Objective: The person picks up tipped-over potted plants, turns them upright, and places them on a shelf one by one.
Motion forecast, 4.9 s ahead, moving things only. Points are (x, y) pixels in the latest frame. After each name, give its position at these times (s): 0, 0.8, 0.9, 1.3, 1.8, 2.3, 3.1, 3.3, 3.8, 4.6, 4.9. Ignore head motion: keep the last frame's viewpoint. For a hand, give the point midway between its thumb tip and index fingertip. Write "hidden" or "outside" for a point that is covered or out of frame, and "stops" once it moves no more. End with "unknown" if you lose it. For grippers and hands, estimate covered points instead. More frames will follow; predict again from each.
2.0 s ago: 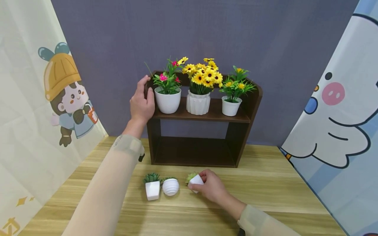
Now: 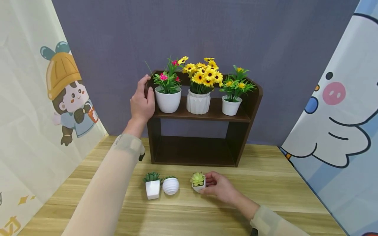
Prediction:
light green succulent in small white angular pot: (198, 182) (196, 180) (196, 180) (196, 180) (195, 181) (198, 179) (215, 164) (220, 161) (222, 159) (223, 156) (223, 155)
right hand: (203, 188) (200, 185) (199, 186) (199, 186) (199, 186) (201, 183) (218, 168) (222, 165) (226, 162) (228, 160) (229, 160)

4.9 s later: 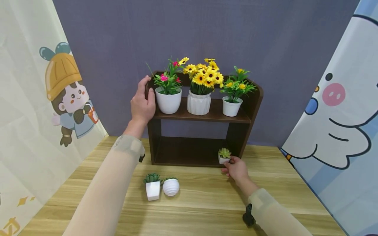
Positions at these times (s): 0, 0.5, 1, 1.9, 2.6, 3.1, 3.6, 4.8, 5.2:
right hand: (230, 161) (230, 161) (230, 163) (217, 176) (197, 187) (183, 190) (174, 188) stops

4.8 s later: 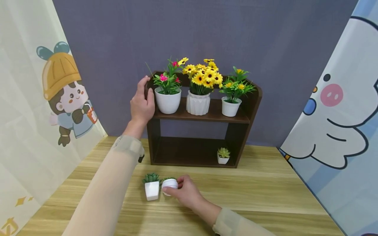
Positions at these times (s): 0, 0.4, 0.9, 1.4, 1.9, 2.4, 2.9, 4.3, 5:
green succulent in round ribbed white pot: (169, 186) (171, 186) (171, 186) (173, 185) (173, 184) (174, 184) (174, 183) (175, 183) (182, 176)
right hand: (171, 188) (172, 188) (174, 189) (175, 190) (176, 189) (176, 189) (177, 188) (176, 186) (184, 180)

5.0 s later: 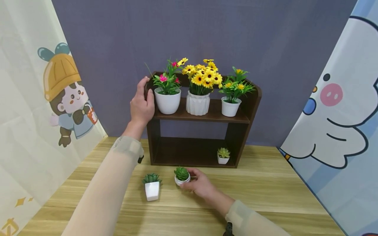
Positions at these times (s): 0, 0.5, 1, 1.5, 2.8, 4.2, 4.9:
green succulent in round ribbed white pot: (182, 176) (193, 166) (198, 160) (199, 157) stops
right hand: (184, 180) (194, 169) (200, 163) (202, 160) (200, 158) (194, 183) (174, 193)

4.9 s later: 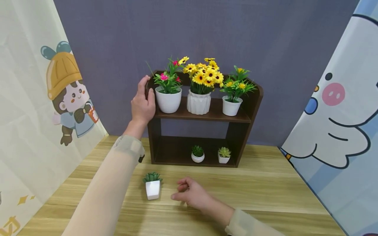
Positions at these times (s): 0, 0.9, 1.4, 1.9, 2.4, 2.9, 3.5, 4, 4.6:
dark green succulent in square white pot: (153, 186) (153, 186) (153, 186) (154, 183) (155, 184) (156, 185) (159, 185) (161, 185) (163, 185)
right hand: (175, 192) (156, 191) (153, 190) (156, 188) (158, 188) (161, 191) (166, 191) (169, 191) (170, 191)

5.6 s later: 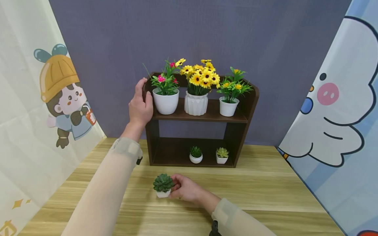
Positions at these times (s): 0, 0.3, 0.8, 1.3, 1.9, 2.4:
dark green succulent in square white pot: (163, 186) (163, 185) (163, 185) (164, 176) (169, 161) (168, 158)
right hand: (169, 192) (168, 192) (168, 191) (169, 183) (175, 165) (173, 161)

